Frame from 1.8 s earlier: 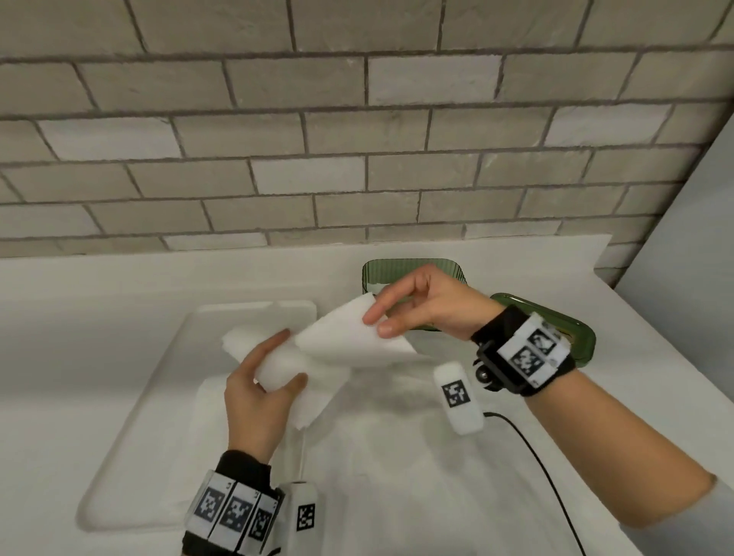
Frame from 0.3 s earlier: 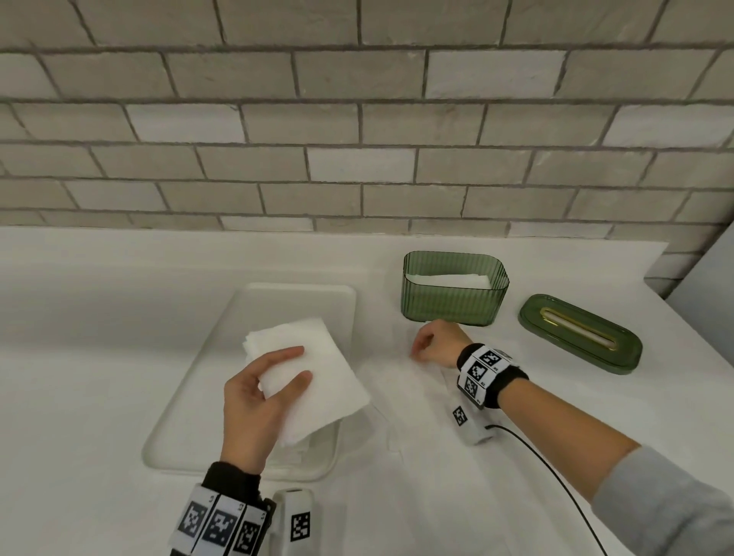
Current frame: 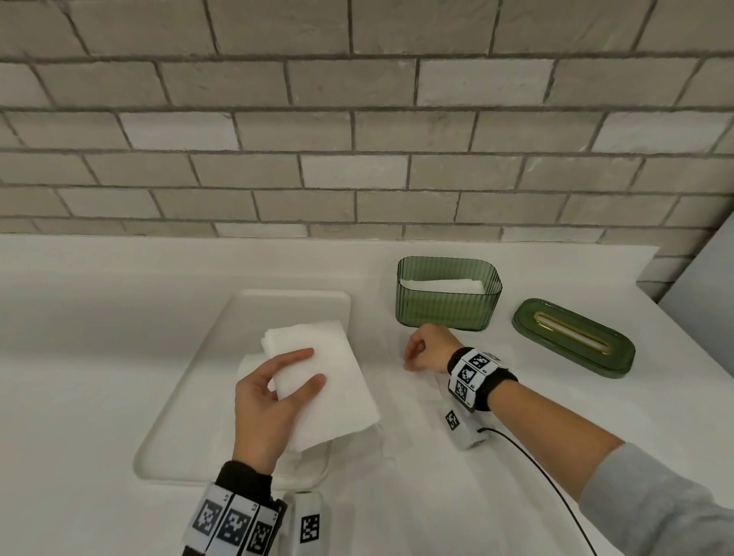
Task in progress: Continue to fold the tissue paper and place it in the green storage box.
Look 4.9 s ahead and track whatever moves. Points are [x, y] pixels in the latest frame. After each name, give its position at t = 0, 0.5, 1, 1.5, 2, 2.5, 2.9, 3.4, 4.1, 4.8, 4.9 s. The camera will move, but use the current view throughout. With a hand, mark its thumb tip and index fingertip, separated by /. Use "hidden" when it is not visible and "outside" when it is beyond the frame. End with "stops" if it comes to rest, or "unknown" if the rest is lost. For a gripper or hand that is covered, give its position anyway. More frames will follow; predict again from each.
white tissue stack: [321, 384] [310, 387] [351, 389] [403, 357] [428, 367] [448, 378] [444, 357] [435, 273] [448, 283] stops
left hand: [321, 380]/[311, 356] [311, 385]/[304, 365] [350, 382]/[342, 348] [398, 352]/[394, 325] [427, 365]/[375, 298] [443, 402]/[430, 378] [445, 366]/[424, 353] [389, 372]/[384, 358] [453, 426]/[452, 412] [470, 383]/[470, 374] [449, 368]/[452, 359]
right hand: [407, 367]/[407, 360] [459, 406]/[458, 362] [459, 336]/[458, 344] [423, 337]/[420, 326] [442, 398]/[445, 332] [483, 390]/[474, 367] [465, 357]/[464, 337] [449, 270]/[468, 246] [522, 466]/[501, 422] [508, 375]/[512, 345] [508, 406]/[508, 371]

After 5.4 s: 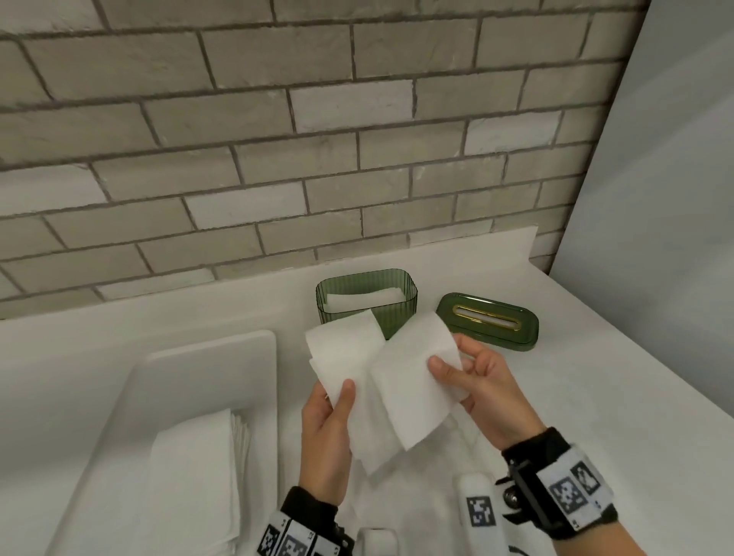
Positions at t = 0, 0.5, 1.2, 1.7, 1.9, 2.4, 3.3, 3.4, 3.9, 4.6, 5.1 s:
white tissue stack: [378, 384] [376, 403] [378, 384] [383, 403] [384, 389] [385, 403] [347, 429] [350, 431] [398, 460] [402, 383] [393, 402]
left hand: [349, 382]/[356, 363] [336, 380]/[361, 371] [343, 393]/[338, 380] [369, 420]/[360, 412] [369, 395]/[362, 392] [376, 419]/[364, 399] [331, 445]/[318, 416] [337, 456]/[313, 413] [365, 481]/[385, 433] [348, 397]/[373, 390] [384, 425]/[376, 393]
right hand: [431, 360]/[425, 345] [392, 412]/[391, 363] [411, 385]/[408, 366] [423, 412]/[416, 392] [422, 401]/[413, 374] [424, 414]/[416, 395] [537, 435]/[517, 392] [536, 432]/[514, 391] [513, 452]/[491, 424] [436, 389]/[432, 338] [430, 409]/[430, 364]

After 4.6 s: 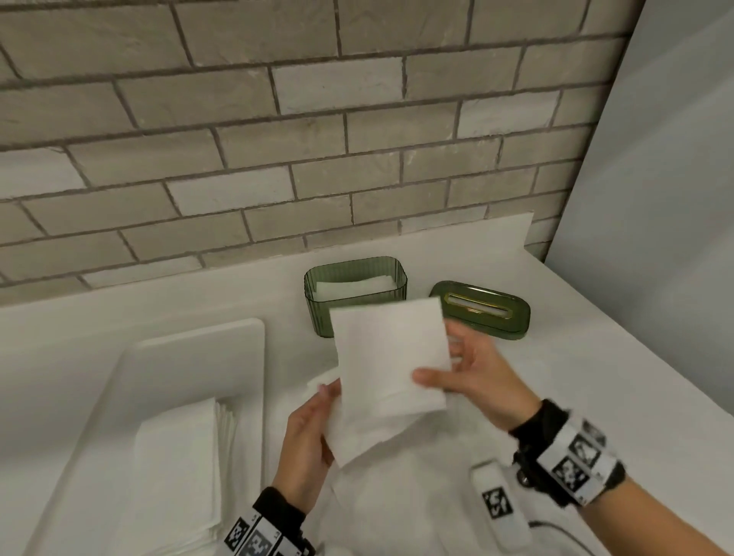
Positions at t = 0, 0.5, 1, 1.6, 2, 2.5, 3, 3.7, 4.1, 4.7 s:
white tissue stack: [384, 373] [374, 390] [379, 385] [370, 366] [357, 358] [374, 370] [365, 381] [370, 414] [370, 397] [347, 246]
left hand: [330, 386]/[355, 379] [363, 415]/[359, 383] [369, 414]/[360, 379] [368, 442]/[350, 378] [369, 435]/[348, 375] [368, 447]/[352, 368] [345, 428]/[288, 344] [368, 437]/[365, 410] [364, 425]/[356, 418] [311, 258]/[295, 221]
right hand: [417, 379]/[416, 328] [413, 399]/[414, 354] [423, 343]/[416, 358] [421, 323]/[433, 320] [424, 312]/[421, 313] [418, 338]/[412, 341] [408, 354]/[419, 339] [429, 425]/[400, 400] [407, 413]/[396, 396] [383, 255]/[381, 235]

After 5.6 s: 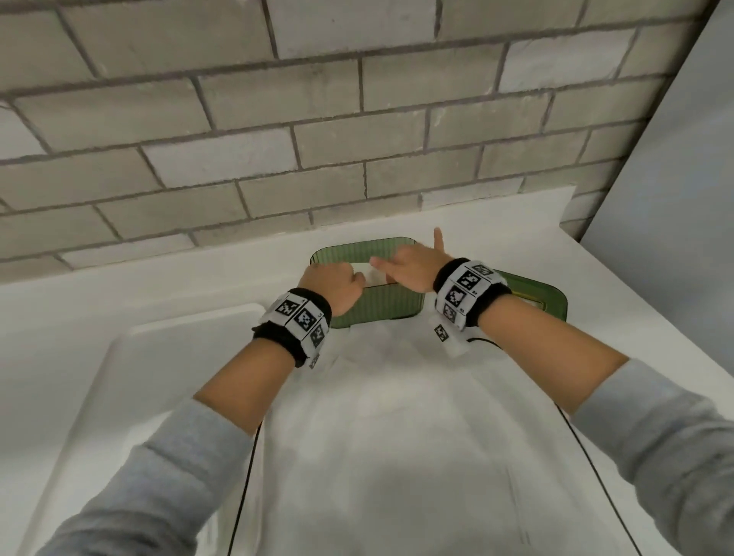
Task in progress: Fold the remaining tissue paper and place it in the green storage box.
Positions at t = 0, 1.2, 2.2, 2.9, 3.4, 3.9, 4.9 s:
white tissue stack: hidden [422, 433] [408, 406] [452, 372] [446, 405] [443, 435] [433, 411]
left hand: [358, 272]/[342, 299] [423, 519]/[428, 408] [415, 399]/[420, 370] [360, 340]/[401, 315] [399, 370]/[415, 363] [392, 413]/[408, 401] [336, 357]/[390, 365]
right hand: [373, 255]/[398, 288] [543, 438]/[525, 390] [518, 375]/[515, 343] [513, 321]/[496, 297] [499, 378]/[489, 347] [491, 408]/[492, 379] [488, 344]/[470, 330]

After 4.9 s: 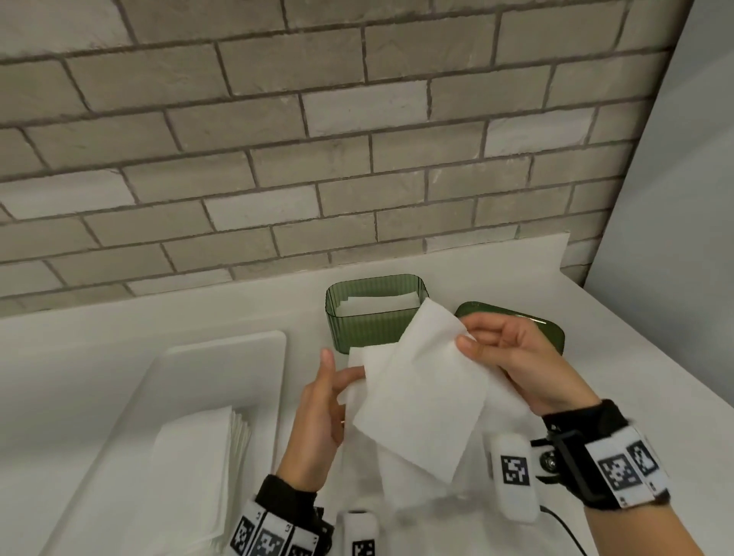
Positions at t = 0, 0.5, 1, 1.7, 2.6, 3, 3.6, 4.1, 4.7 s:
white tissue stack: [415, 401] [419, 425] [409, 426] [400, 464] [430, 452] [421, 434] [395, 436] [441, 435] [465, 438]
left hand: [333, 343]/[382, 365] [377, 405]/[391, 389] [354, 409]/[352, 372] [386, 415]/[391, 393] [353, 358]/[393, 359] [402, 412]/[384, 359] [379, 415]/[369, 384] [421, 394]/[423, 372] [438, 408]/[402, 341]
right hand: [460, 342]/[448, 333] [450, 363]/[438, 352] [443, 373]/[438, 365] [413, 396]/[418, 382] [409, 361]/[399, 346] [454, 359]/[444, 337] [581, 499]/[565, 440] [531, 467]/[508, 444] [436, 394]/[449, 327]

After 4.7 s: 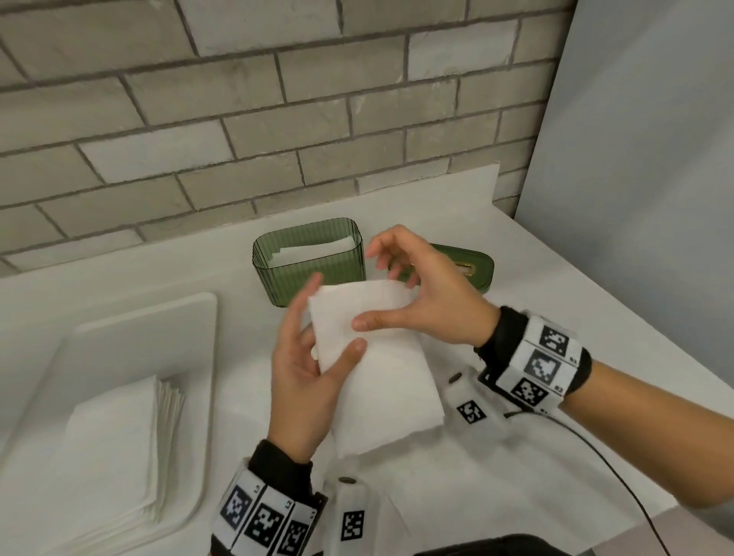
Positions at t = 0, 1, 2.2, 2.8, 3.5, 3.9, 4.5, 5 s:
white tissue stack: [376, 365] [371, 349] [304, 228] [317, 235] [317, 235] [317, 235] hidden hidden
white tissue sheets: hidden hidden hidden hidden hidden hidden [345, 261] [347, 303]
white folded tissue: hidden hidden hidden hidden [431, 402] [440, 365] [479, 291] [427, 305]
left hand: [363, 342]/[321, 280] [352, 369]/[352, 367] [284, 251]/[262, 216] [311, 258]/[309, 261] [396, 393]/[412, 354] [379, 355]/[391, 346] [346, 265]/[339, 261] [325, 268]/[328, 257]
right hand: [356, 328]/[368, 261] [396, 369]/[393, 344] [335, 240]/[334, 210] [348, 250]/[346, 254] [443, 407]/[426, 371] [448, 346]/[451, 334] [499, 266]/[484, 263] [432, 288]/[413, 284]

